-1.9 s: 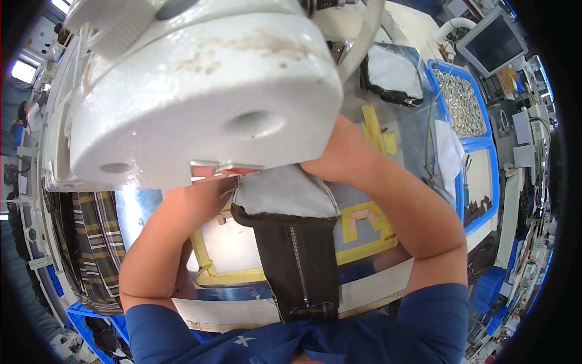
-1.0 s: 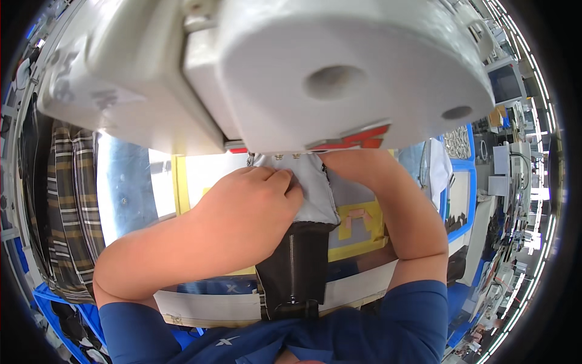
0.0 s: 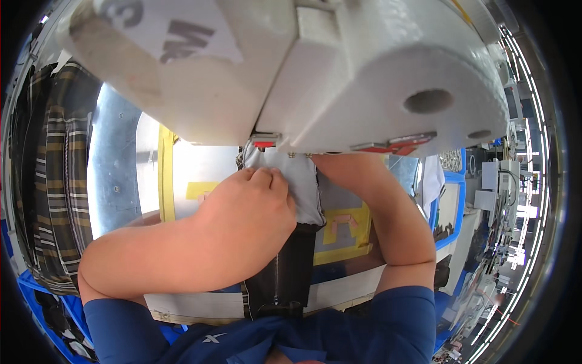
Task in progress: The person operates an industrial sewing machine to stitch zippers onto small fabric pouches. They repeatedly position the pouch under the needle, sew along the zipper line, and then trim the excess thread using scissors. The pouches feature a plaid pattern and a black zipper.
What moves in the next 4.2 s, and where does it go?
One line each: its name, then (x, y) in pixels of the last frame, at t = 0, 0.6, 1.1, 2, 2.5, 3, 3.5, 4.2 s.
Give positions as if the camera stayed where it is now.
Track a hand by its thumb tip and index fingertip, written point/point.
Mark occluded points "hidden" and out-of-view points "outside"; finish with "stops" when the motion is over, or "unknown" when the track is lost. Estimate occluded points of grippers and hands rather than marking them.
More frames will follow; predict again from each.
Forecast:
black and plaid zippered fabric strap with pouch: (291, 251) (293, 254) (299, 253) (327, 279) (265, 331) (356, 340) (306, 305) (318, 292)
left hand: (264, 236)/(268, 195) (265, 237)/(268, 200) (283, 237)/(300, 200) (286, 211)/(274, 193) (266, 327)/(272, 284) outside outside/(453, 353) (342, 256)/(346, 210)
right hand: (312, 144)/(308, 135) (311, 146)/(311, 131) (317, 137)/(311, 120) (341, 233)/(349, 205) (310, 328)/(304, 313) (328, 353)/(303, 312) (287, 333)/(264, 304) (364, 244)/(355, 213)

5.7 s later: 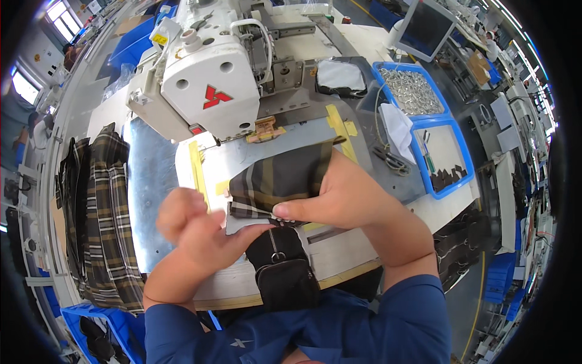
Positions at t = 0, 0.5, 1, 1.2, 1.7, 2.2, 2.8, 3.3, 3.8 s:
black and plaid zippered fabric strap with pouch: (275, 223) (278, 222) (278, 225) (278, 228) (275, 236) (269, 232) (267, 243) (279, 254) (268, 255)
left hand: (262, 219)/(241, 209) (264, 237)/(280, 235) (264, 237)/(280, 233) (262, 245)/(275, 239) (262, 246)/(273, 249) (252, 232)/(253, 243) (262, 255)/(265, 268) (263, 252)/(258, 269) (254, 245)/(252, 246)
right hand: (276, 214)/(266, 178) (275, 217)/(264, 187) (278, 218)/(266, 189) (276, 225)/(266, 194) (267, 225)/(258, 198) (285, 223)/(273, 149) (291, 232)/(274, 227) (288, 222)/(279, 218) (288, 251)/(268, 235)

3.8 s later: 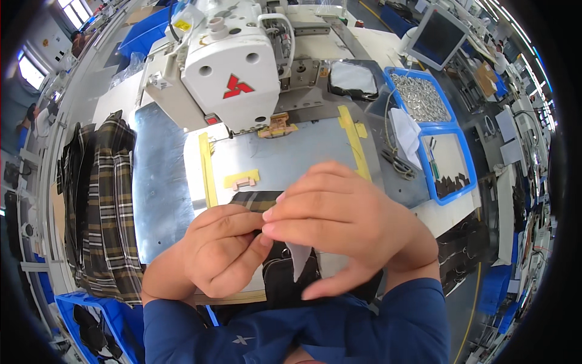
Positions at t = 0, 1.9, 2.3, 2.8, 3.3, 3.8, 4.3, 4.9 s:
black and plaid zippered fabric strap with pouch: (281, 249) (283, 230) (279, 231) (292, 215) (295, 209) stops
left hand: (266, 239)/(265, 240) (271, 226)/(277, 180) (276, 186)/(271, 175) (282, 167)/(261, 149) (294, 199)/(280, 148) (296, 206)/(284, 151) stops
right hand: (301, 246)/(284, 228) (289, 198)/(292, 185) (285, 184)/(285, 175) (292, 147)/(307, 150) (293, 148)/(306, 147) (291, 192)/(291, 161) (290, 190)/(290, 156) (293, 191)/(290, 157)

